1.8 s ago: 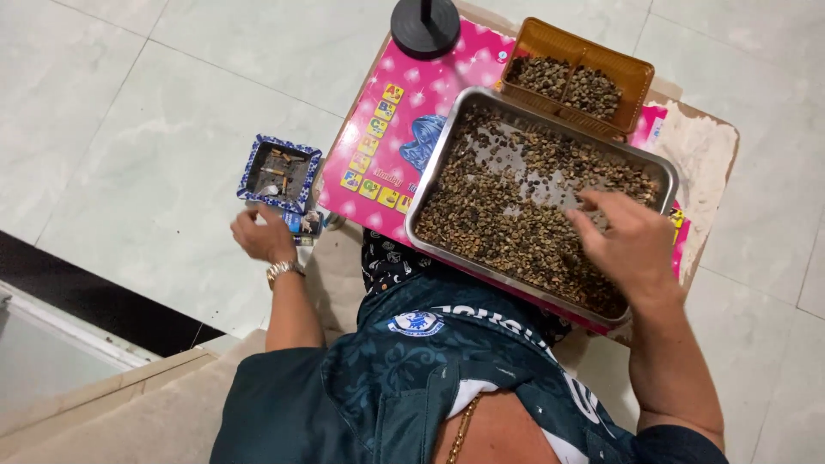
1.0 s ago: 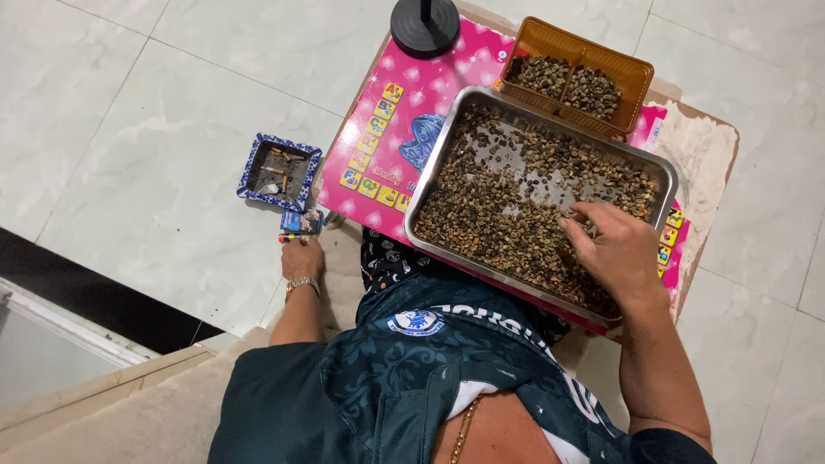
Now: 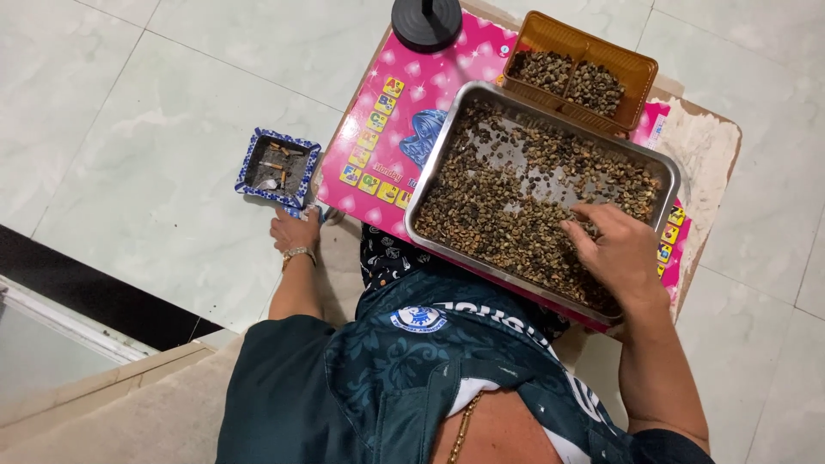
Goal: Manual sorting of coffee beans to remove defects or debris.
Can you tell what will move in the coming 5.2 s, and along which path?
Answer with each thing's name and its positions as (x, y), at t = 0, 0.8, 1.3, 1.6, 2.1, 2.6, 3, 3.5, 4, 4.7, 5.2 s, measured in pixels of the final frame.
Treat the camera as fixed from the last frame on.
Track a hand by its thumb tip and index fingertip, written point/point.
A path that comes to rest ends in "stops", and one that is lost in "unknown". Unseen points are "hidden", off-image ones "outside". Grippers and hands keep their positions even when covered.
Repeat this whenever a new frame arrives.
blue cigarette pack: (299, 213) (299, 213) (303, 219) (276, 238) (232, 210) (259, 213) (330, 213) (338, 164) (339, 161) (354, 167) (355, 171)
purple lighter with orange button: hidden hidden hidden hidden (236, 245) (238, 233) (310, 250) (319, 234) (317, 228) (281, 224) (254, 262)
white cigarette: hidden hidden hidden hidden hidden hidden hidden hidden hidden (294, 160) (186, 223)
left hand: (314, 209)/(279, 209) (292, 222)/(294, 229) (299, 217)/(291, 227) (265, 240)/(262, 248) (218, 217)/(229, 220) (243, 199)/(249, 169) (338, 194)/(321, 166) (323, 178)/(316, 152) (316, 159)/(310, 153) (283, 158)/(269, 149) (188, 190)/(176, 214)
right hand: (568, 223)/(575, 212) (571, 225)/(574, 212) (576, 224)/(579, 213) (571, 226)/(574, 217) (531, 224)/(531, 218) (611, 75)/(607, 71) (340, 225)/(328, 174) (358, 172)/(367, 144) (364, 174)/(367, 151) (374, 175)/(372, 158) (372, 182)/(363, 164)

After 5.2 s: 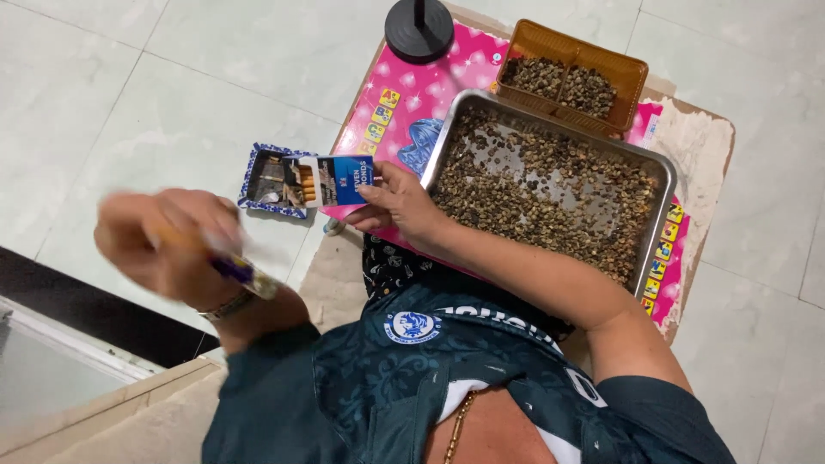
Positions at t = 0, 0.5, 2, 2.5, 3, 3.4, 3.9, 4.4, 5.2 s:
blue cigarette pack: (338, 180) (338, 180) (314, 208) (323, 240) (343, 242) (344, 248) (291, 215) (312, 216) (261, 252)
purple lighter with orange button: (244, 273) hidden hidden (302, 266) (317, 271) (329, 275) (315, 257) (299, 236) (259, 228)
white cigarette: (178, 237) hidden (488, 397) stops
left hand: (176, 204)/(165, 229) (334, 199)/(282, 167) (295, 193)/(298, 192) (310, 228)/(306, 224) (328, 233)/(325, 226) (340, 234)/(328, 225) (277, 209)/(270, 209) (299, 197)/(294, 183) (225, 161)/(233, 169)
right hand: (362, 190)/(353, 173) (365, 185)/(362, 171) (581, 167)/(590, 135) (575, 184)/(582, 161) (547, 204)/(557, 170) (524, 213)/(527, 179) (523, 214)/(528, 180) (522, 215)/(528, 181) (514, 254)/(534, 193)

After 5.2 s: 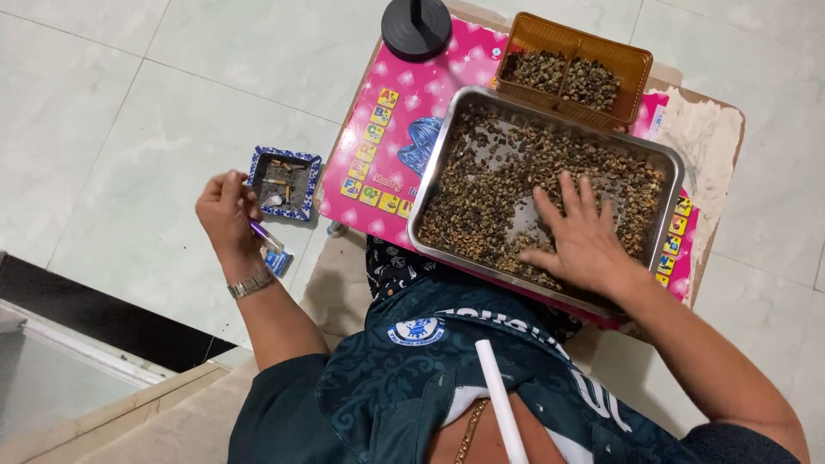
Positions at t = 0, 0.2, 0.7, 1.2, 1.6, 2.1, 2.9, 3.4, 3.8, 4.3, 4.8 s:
purple lighter with orange button: (264, 235) (346, 269) (466, 288) (419, 275) (414, 307) (407, 293) hidden hidden (285, 288) stops
left hand: (228, 171)/(237, 179) (343, 241)/(344, 227) (464, 300)/(469, 302) (404, 246)/(433, 279) (391, 279)/(422, 312) (378, 281)/(424, 294) (239, 234)/(226, 241) (282, 277)/(292, 244) (482, 208)/(490, 192) (498, 177)/(495, 178) (513, 151)/(508, 157)
right hand: (518, 253)/(536, 191) (535, 232)/(551, 185) (533, 228)/(546, 182) (535, 227)/(550, 176) (537, 223)/(553, 174) (536, 225)/(553, 176) (549, 191)/(563, 172) (546, 197)/(563, 176) (531, 186)/(530, 161) (533, 209)/(529, 186) (543, 191)/(541, 187)

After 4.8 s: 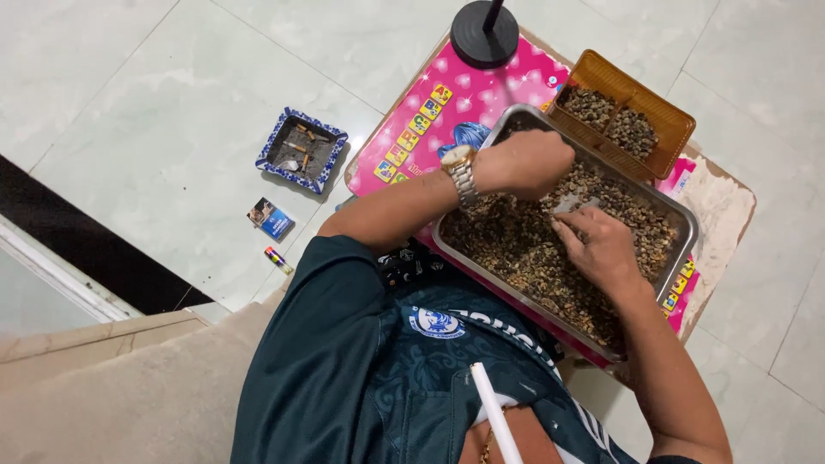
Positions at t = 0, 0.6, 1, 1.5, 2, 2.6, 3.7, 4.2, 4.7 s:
left hand: (543, 177)/(536, 181) (618, 89)/(623, 84) (514, 179)/(510, 181) (543, 175)/(540, 174) (592, 144)/(589, 141) (524, 179)/(528, 158) (601, 112)/(603, 105) (505, 203)/(516, 197) (434, 239)/(384, 205)
right hand: (560, 221)/(558, 217) (601, 182)/(600, 180) (634, 138)/(644, 108) (550, 252)/(552, 230) (578, 230)/(570, 221) (595, 154)/(613, 133) (643, 121)/(654, 97) (553, 276)/(569, 237) (568, 254)/(578, 226)

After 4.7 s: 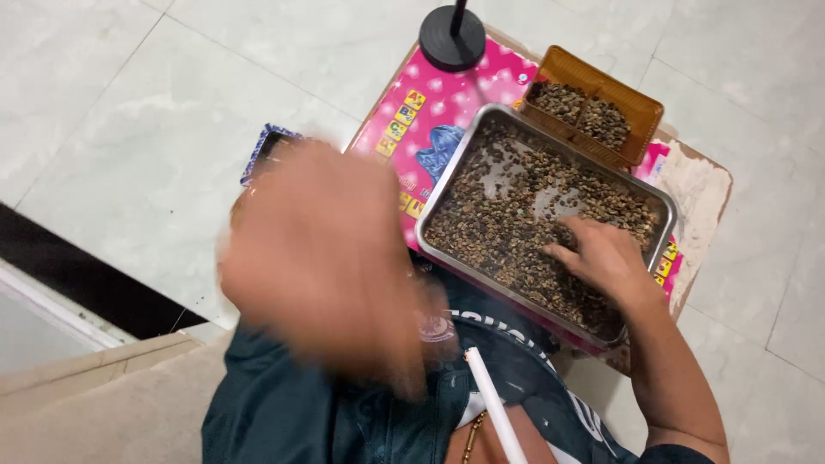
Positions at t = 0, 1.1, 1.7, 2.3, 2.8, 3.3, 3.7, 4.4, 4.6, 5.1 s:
white cigarette: (495, 406) (305, 191) (308, 188) (304, 186) (300, 185) (301, 185) (292, 189) (305, 196) stops
left hand: (417, 242)/(366, 212) (318, 209)/(316, 198) (321, 204)/(321, 202) (312, 205)/(311, 198) (309, 203)/(303, 190) (308, 209)/(300, 189) (310, 210)/(290, 187) (368, 115)/(359, 94) (497, 212)/(489, 200) (500, 233)/(493, 227)
right hand: (555, 250)/(563, 222) (561, 249)/(573, 225) (562, 249)/(573, 228) (560, 251)/(571, 228) (560, 251)/(571, 233) (557, 245)/(564, 224) (556, 245)/(564, 223) (531, 241)/(527, 230) (548, 219)/(548, 221) (537, 239)/(536, 227)

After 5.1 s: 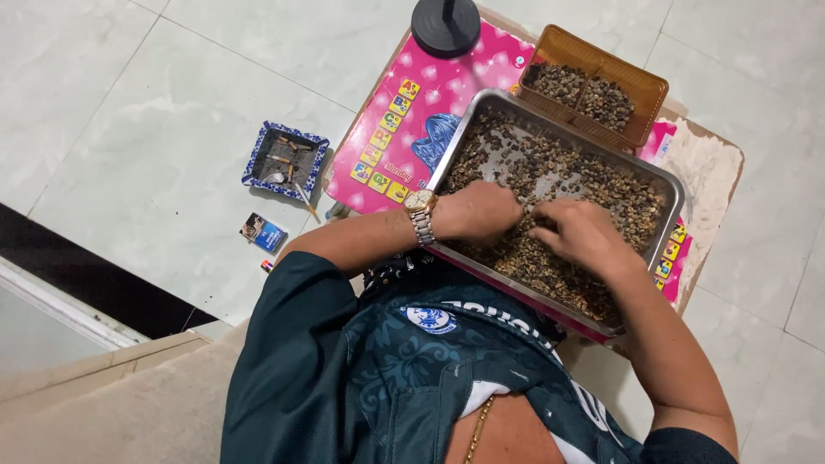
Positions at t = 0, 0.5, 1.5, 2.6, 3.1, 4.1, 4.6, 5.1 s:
left hand: (498, 223)/(492, 216) (560, 111)/(559, 128) (498, 235)/(512, 203) (579, 102)/(573, 110) (528, 160)/(532, 139) (534, 168)/(528, 169) (587, 90)/(582, 85) (503, 182)/(499, 181)
right hand: (538, 226)/(537, 214) (558, 218)/(553, 209) (574, 220)/(594, 190) (547, 192)/(542, 188) (536, 191)/(549, 174) (533, 183)/(536, 188) (533, 190)/(532, 187) (525, 201)/(530, 190)

